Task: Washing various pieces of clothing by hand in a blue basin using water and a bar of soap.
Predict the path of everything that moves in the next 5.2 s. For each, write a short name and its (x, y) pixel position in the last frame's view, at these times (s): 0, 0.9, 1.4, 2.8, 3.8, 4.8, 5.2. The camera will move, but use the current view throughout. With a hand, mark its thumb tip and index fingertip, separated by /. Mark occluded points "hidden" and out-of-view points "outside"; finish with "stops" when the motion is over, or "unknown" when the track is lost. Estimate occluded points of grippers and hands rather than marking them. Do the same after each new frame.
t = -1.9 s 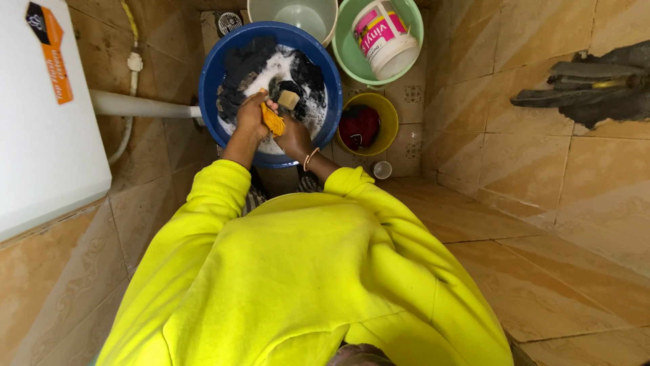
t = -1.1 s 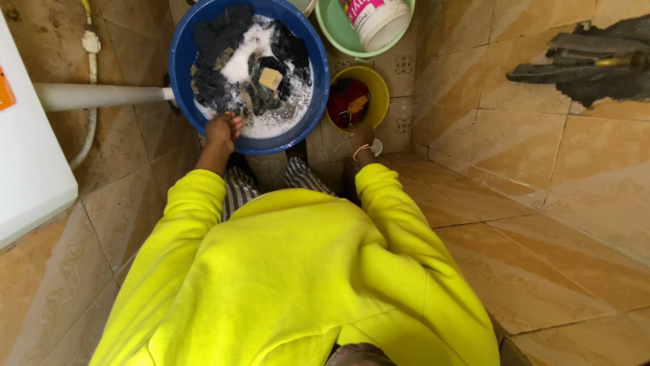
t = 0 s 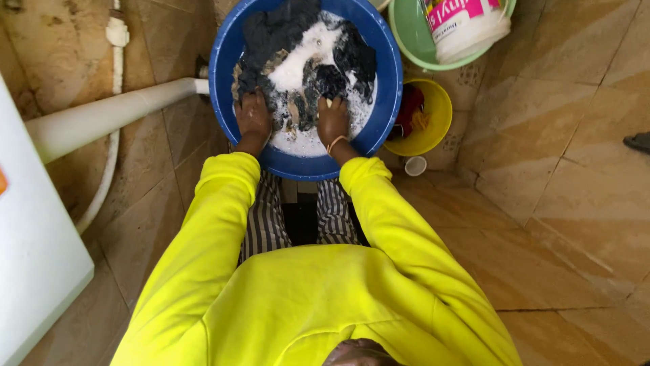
beige bar of soap: (329, 103) (285, 152) (299, 115) (307, 129) (275, 172) (285, 148) (281, 169)
dark grey garment: (269, 43) (276, 94) (294, 134) (280, 154) (263, 165) (269, 166) (259, 169)
left hand: (272, 115)/(260, 87) (259, 130)/(280, 134) (283, 143)/(294, 154) (277, 157)/(288, 152) (256, 150)/(270, 154) (253, 163)/(275, 160) (250, 141)/(263, 139)
right hand: (321, 118)/(322, 101) (275, 163)/(283, 137) (277, 123)/(292, 107) (290, 125)/(293, 113) (258, 156)/(279, 152) (262, 143)/(277, 128) (263, 149)/(280, 148)

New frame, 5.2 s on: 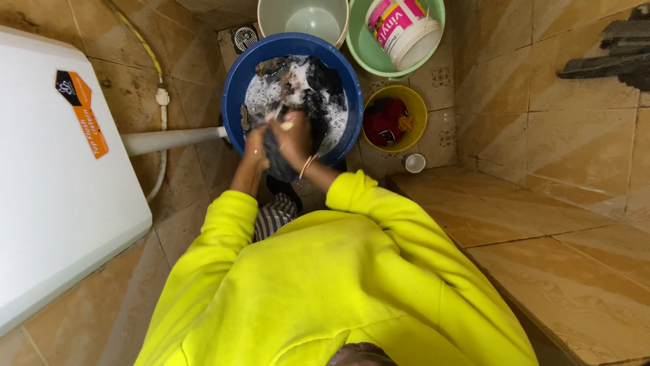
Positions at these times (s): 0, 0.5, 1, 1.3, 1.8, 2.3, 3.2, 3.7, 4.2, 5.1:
beige bar of soap: (286, 125) (251, 143) (263, 130) (277, 120) (279, 117) (303, 98) (400, 50) (398, 41) (361, 96) (368, 124)
dark grey garment: (276, 150) (264, 123) (250, 125) (284, 133) (274, 106) (287, 129) (302, 126) (320, 109) (303, 121) (310, 132)
left hand: (264, 123)/(273, 122) (263, 134)/(278, 113) (262, 111)/(278, 110) (265, 110)/(289, 112) (267, 119)/(273, 113) (275, 127)/(279, 119) (208, 112)/(202, 112) (260, 134)/(248, 124) (266, 115)/(267, 119) (257, 128)/(261, 127)
right hand: (272, 119)/(284, 117) (241, 146)/(253, 128) (254, 128)/(262, 122) (267, 117)/(279, 108) (258, 109)/(282, 106) (297, 108)/(291, 95) (393, 77)/(389, 12) (386, 59)/(389, 24) (336, 104)/(350, 79) (355, 136)/(365, 118)

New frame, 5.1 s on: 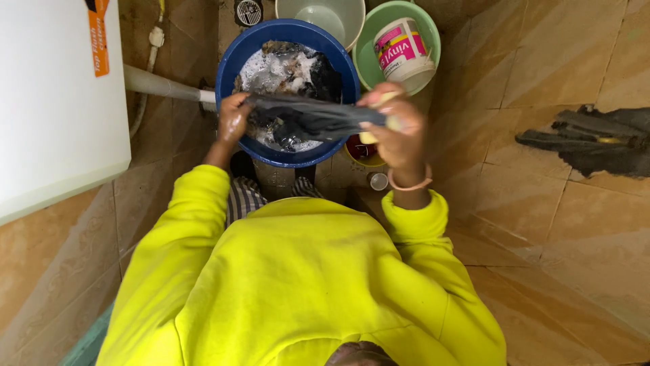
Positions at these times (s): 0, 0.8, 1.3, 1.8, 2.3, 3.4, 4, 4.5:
beige bar of soap: (380, 118) (374, 113) (349, 114) (327, 116) (307, 117) (270, 89) (292, 85) (293, 86)
dark grey garment: (313, 117) (318, 102) (294, 118) (290, 119) (288, 81) (287, 113) (278, 130) (280, 122)
left hand: (255, 101)/(260, 101) (283, 98)/(282, 104) (293, 150)/(283, 146) (288, 147)/(285, 145) (280, 107)/(281, 105) (262, 85)/(281, 88) (269, 93)/(290, 105) (274, 102)/(285, 108)
right hand: (364, 127)/(380, 112) (363, 99)/(359, 94) (315, 140)/(316, 138) (312, 136)/(313, 134) (297, 115)/(295, 101) (259, 98)/(270, 75) (278, 91)/(290, 76) (280, 88)/(278, 86)

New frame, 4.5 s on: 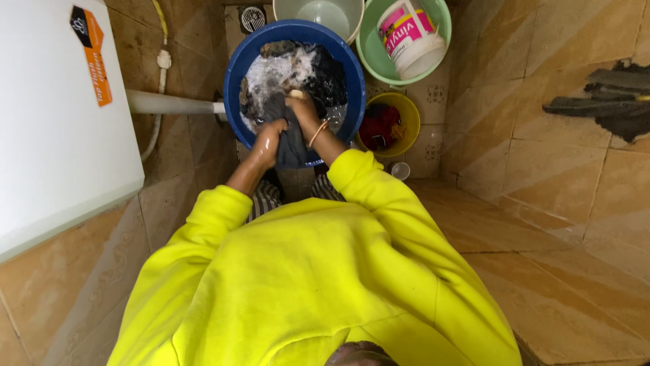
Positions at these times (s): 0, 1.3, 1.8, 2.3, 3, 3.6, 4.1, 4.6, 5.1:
beige bar of soap: (296, 96) (275, 95) (273, 81) (276, 87) (293, 117) (294, 100) (300, 93) (293, 119) (272, 132)
dark grey garment: (288, 132) (272, 127) (279, 127) (282, 124) (287, 143) (297, 148) (302, 137) (284, 138) (263, 147)
left hand: (280, 116)/(291, 119) (263, 105)/(279, 101) (272, 104)/(286, 95) (283, 111)/(285, 100) (287, 114)/(294, 117) (279, 116)/(295, 117) (285, 117)/(298, 119) (276, 116)/(284, 117) (261, 111)/(279, 113)
right hand: (284, 99)/(281, 97) (258, 95)/(274, 84) (261, 86)/(274, 71) (258, 85)/(279, 68) (285, 124)/(292, 106) (278, 109)/(286, 95) (287, 100)/(289, 99) (273, 113)/(293, 107) (262, 142)/(267, 117)

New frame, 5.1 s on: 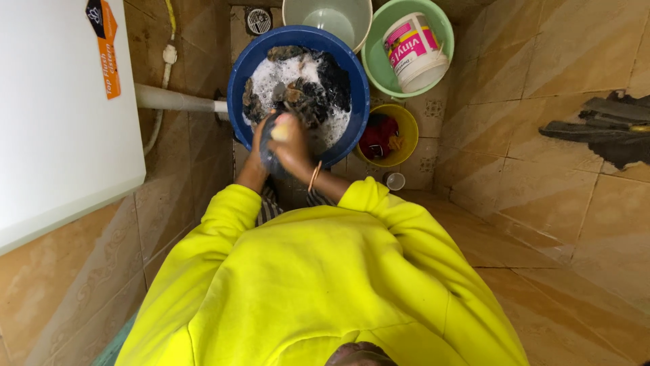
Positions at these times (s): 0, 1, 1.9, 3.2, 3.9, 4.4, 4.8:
beige bar of soap: (280, 133) (284, 111) (283, 135) (309, 121) (257, 104) stops
dark grey garment: (269, 147) (291, 155) (284, 119) (290, 144) (292, 139) (302, 122) (302, 109)
left hand: (270, 111)/(287, 115) (281, 117)/(296, 114) (270, 121)/(291, 118) (280, 141)/(288, 136) (281, 134)/(282, 128) (300, 122)/(305, 131) (286, 114)/(293, 111)
right hand: (270, 142)/(277, 118) (274, 108)/(287, 94) (273, 140)/(284, 128) (306, 111)/(308, 115) (300, 129)/(291, 137) (287, 133)/(288, 132) (265, 139)/(271, 133)

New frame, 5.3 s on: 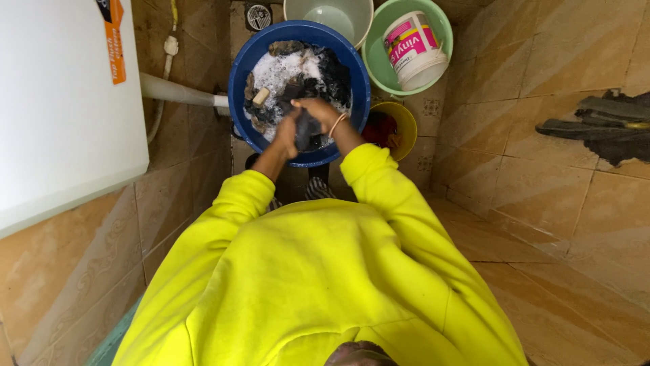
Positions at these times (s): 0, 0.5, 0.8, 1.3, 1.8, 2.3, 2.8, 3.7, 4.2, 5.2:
dark grey garment: (304, 127) (288, 120) (294, 139) (303, 145) (290, 141) (303, 139) (287, 117) (300, 115) (299, 109) (304, 132)
left hand: (295, 107)/(306, 113) (285, 97)/(300, 109) (287, 113)/(292, 117) (280, 99)/(305, 109) (286, 100)/(291, 104) (288, 97)/(307, 108) (289, 87)/(293, 91) (253, 66)/(272, 87) (287, 82)/(297, 87) (297, 104)/(301, 109)
right hand: (294, 99)/(294, 109) (280, 145)/(284, 131) (289, 115)/(295, 117) (281, 102)/(288, 95) (285, 106)/(291, 120) (287, 98)/(293, 100) (262, 122)/(271, 123) (319, 93)/(312, 95) (268, 122)/(274, 124) (297, 82)/(302, 84)

